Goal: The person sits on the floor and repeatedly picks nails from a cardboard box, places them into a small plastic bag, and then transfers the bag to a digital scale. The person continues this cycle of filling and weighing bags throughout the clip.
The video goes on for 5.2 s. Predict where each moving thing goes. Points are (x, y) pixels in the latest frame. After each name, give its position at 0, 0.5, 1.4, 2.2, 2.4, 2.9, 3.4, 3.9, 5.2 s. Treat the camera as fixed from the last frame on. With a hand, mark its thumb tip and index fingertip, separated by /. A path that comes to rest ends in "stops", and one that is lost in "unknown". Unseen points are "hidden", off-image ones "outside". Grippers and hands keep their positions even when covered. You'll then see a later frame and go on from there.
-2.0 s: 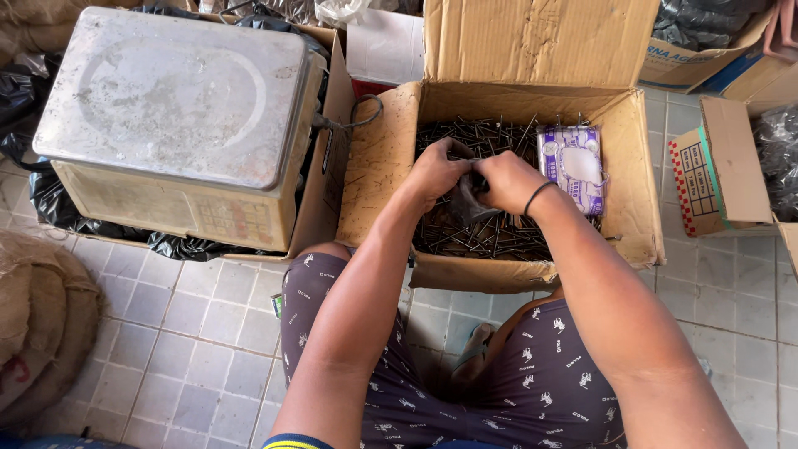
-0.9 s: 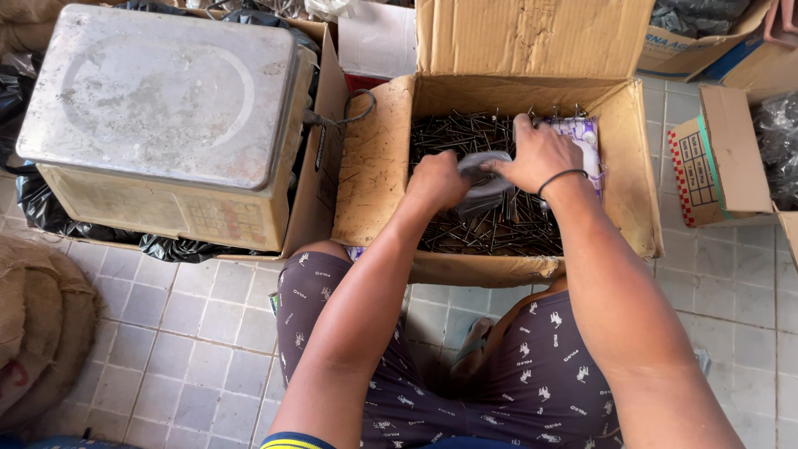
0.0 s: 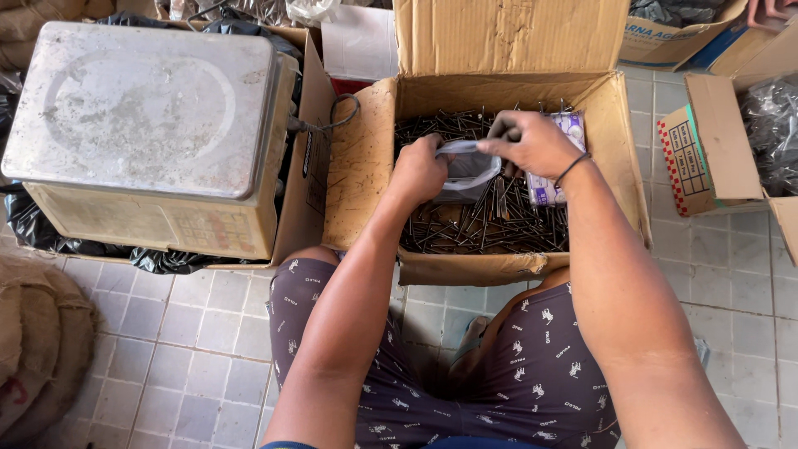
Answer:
bunch of nails: hidden hidden (507, 116) (456, 127) (454, 133) (443, 129) (459, 123) (452, 123) (483, 112)
left hand: (445, 152)/(441, 143) (454, 153)/(442, 148) (446, 127)/(436, 126) (439, 98)/(454, 89) (440, 100)/(456, 92) (442, 104)/(427, 124) (433, 104)/(438, 130) (430, 100)/(437, 117) (460, 112)/(456, 111)
right hand: (481, 147)/(487, 143) (503, 163)/(509, 159) (517, 122)/(522, 111) (454, 135)/(469, 148) (441, 145)/(448, 144) (438, 141)/(437, 139) (456, 109)/(462, 116) (463, 111)/(464, 115) (476, 104)/(477, 100)

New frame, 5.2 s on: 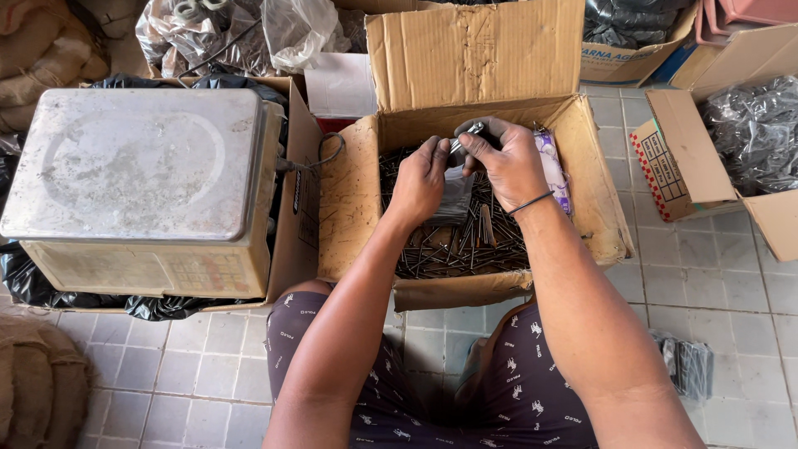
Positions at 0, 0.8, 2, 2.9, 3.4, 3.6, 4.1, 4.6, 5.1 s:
small clear plastic bag: (453, 197) (450, 198) (440, 192) (442, 209) stops
bunch of nails: (465, 138) (447, 156) hidden hidden hidden hidden hidden hidden hidden
bunch of nails: hidden hidden hidden hidden hidden hidden (483, 140) (447, 156) (436, 163)
left hand: (444, 141)/(440, 140) (438, 178)/(447, 174) (421, 204)/(420, 206) (424, 225)/(424, 220) (439, 230)/(441, 214) (451, 204)/(446, 184) (456, 152)/(439, 122) (441, 142)/(445, 135) (424, 133)/(423, 151)
right hand: (457, 132)/(458, 129) (450, 162)/(449, 154) (457, 176)/(453, 170) (470, 205)/(481, 208) (471, 207)/(480, 211) (481, 204)/(488, 205) (480, 151)/(480, 146) (454, 164)/(451, 154) (449, 159)/(443, 139)

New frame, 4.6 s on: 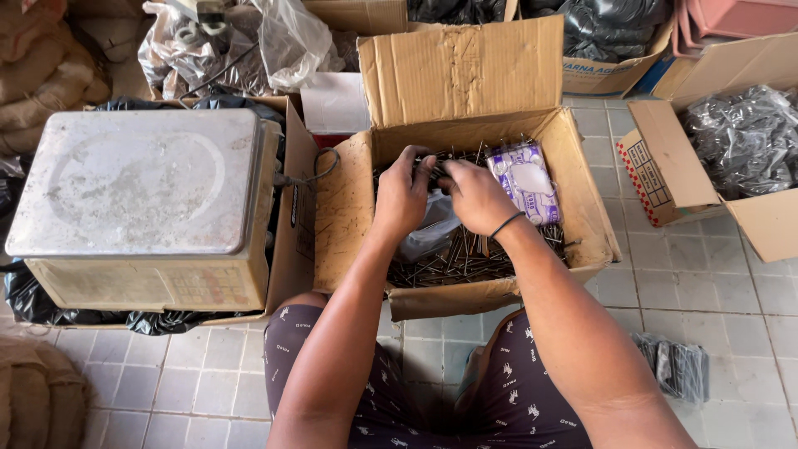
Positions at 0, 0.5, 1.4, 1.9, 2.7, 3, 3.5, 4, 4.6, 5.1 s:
small clear plastic bag: (431, 226) (431, 226) (431, 226) (422, 232) (431, 225) (434, 215) (416, 195) (212, 109) (38, 148) (63, 153)
bunch of nails: (435, 170) (425, 177) (448, 179) (427, 203) hidden hidden hidden hidden hidden hidden
left hand: (429, 157)/(433, 150) (412, 148)/(413, 166) (421, 149)/(417, 165) (412, 214)/(405, 211) (421, 203)/(414, 201) (416, 187)/(417, 190) (386, 152)/(383, 158) (152, 17)/(142, 41) outside (13, 117)/outside
right hand: (442, 177)/(440, 167) (437, 173)/(430, 154) (451, 168)/(452, 163) (427, 210)/(422, 198) (441, 220)/(460, 194) (447, 194)/(449, 194) (430, 160)/(440, 165) (234, 31)/(263, 37) (46, 83)/(66, 71) (5, 103)/(93, 71)

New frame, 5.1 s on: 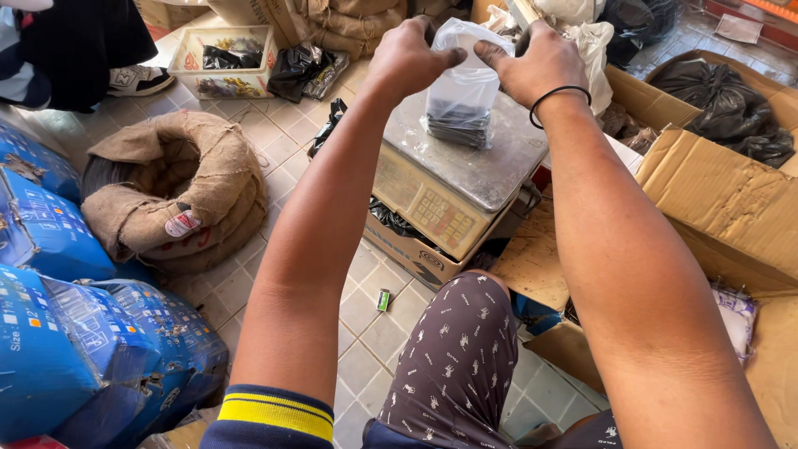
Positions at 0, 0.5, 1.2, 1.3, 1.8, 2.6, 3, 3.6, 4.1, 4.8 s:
bunch of nails: hidden hidden hidden hidden hidden hidden (666, 267) (641, 247) (629, 243) (563, 137)
left hand: (466, 54)/(436, 41) (468, 33)/(431, 43) (592, 96)/(588, 85) (666, 170)/(649, 168) (640, 239)/(640, 235) (643, 259)/(636, 241) (676, 264)/(651, 254) (645, 228)/(630, 237) (623, 239)/(612, 238) (551, 129)/(545, 128)
right hand: (475, 46)/(522, 53) (488, 26)/(530, 46) (663, 182)/(668, 186) (667, 220)/(673, 222) (616, 278)/(617, 263) (655, 292)/(644, 289) (674, 278)/(660, 265) (643, 251)/(643, 243) (641, 238)/(632, 234) (581, 146)/(583, 144)

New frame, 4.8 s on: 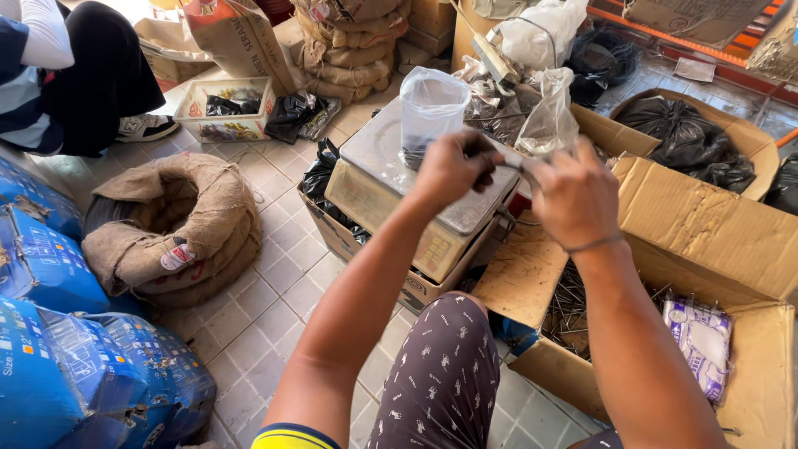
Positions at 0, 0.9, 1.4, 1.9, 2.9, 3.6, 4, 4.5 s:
small clear plastic bag: (430, 115) (425, 134) (429, 130) (427, 101) (461, 137) (456, 152) stops
bunch of nails: (512, 163) (426, 106) hidden hidden hidden hidden hidden hidden
left hand: (502, 157)/(497, 156) (411, 113)/(413, 111) (413, 120)/(414, 113) (496, 125)/(490, 100) (471, 149)/(460, 143) (608, 271)/(598, 267) (598, 278)/(593, 266) (632, 261)/(630, 279)
right hand: (528, 171)/(530, 169) (444, 84)/(443, 77) (449, 112)/(441, 101) (516, 113)/(513, 92) (617, 243)/(615, 238) (580, 289)/(583, 279) (569, 284)/(583, 278) (640, 264)/(651, 259)

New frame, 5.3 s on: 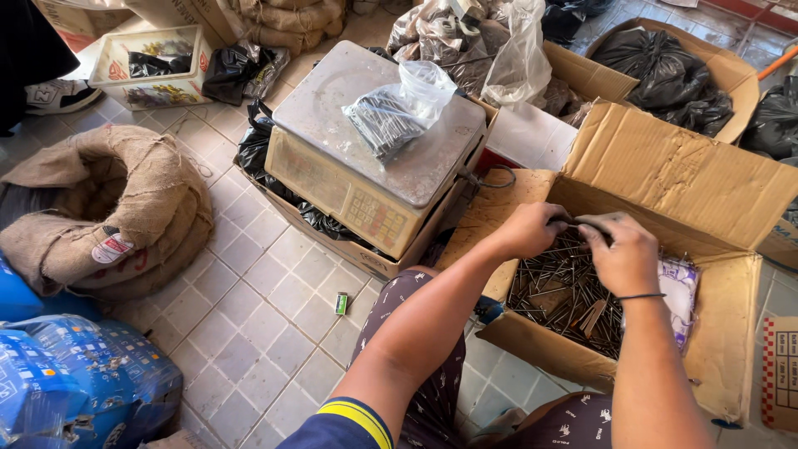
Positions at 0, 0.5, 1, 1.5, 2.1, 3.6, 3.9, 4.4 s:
small clear plastic bag: (399, 109) (399, 109) (399, 109) (410, 110) (402, 105) (431, 99) (427, 107) (370, 93)
few nails: (571, 222) (561, 216) (554, 149) (477, 67) (438, 53) hidden hidden hidden
left hand: (564, 225)/(569, 223) (545, 183)/(545, 192) (422, 66)/(467, 49) (411, 92)/(433, 73) (400, 58)/(417, 61) (473, 21)/(448, 13) (428, 75)/(421, 63) (381, 37)/(367, 26)
right hand: (582, 225)/(580, 215) (561, 216)/(560, 212) (565, 166)/(561, 156) (487, 68)/(493, 61) (434, 57)/(441, 59) (557, 99)/(554, 92) (532, 104)/(530, 98) (405, 70)/(404, 85)

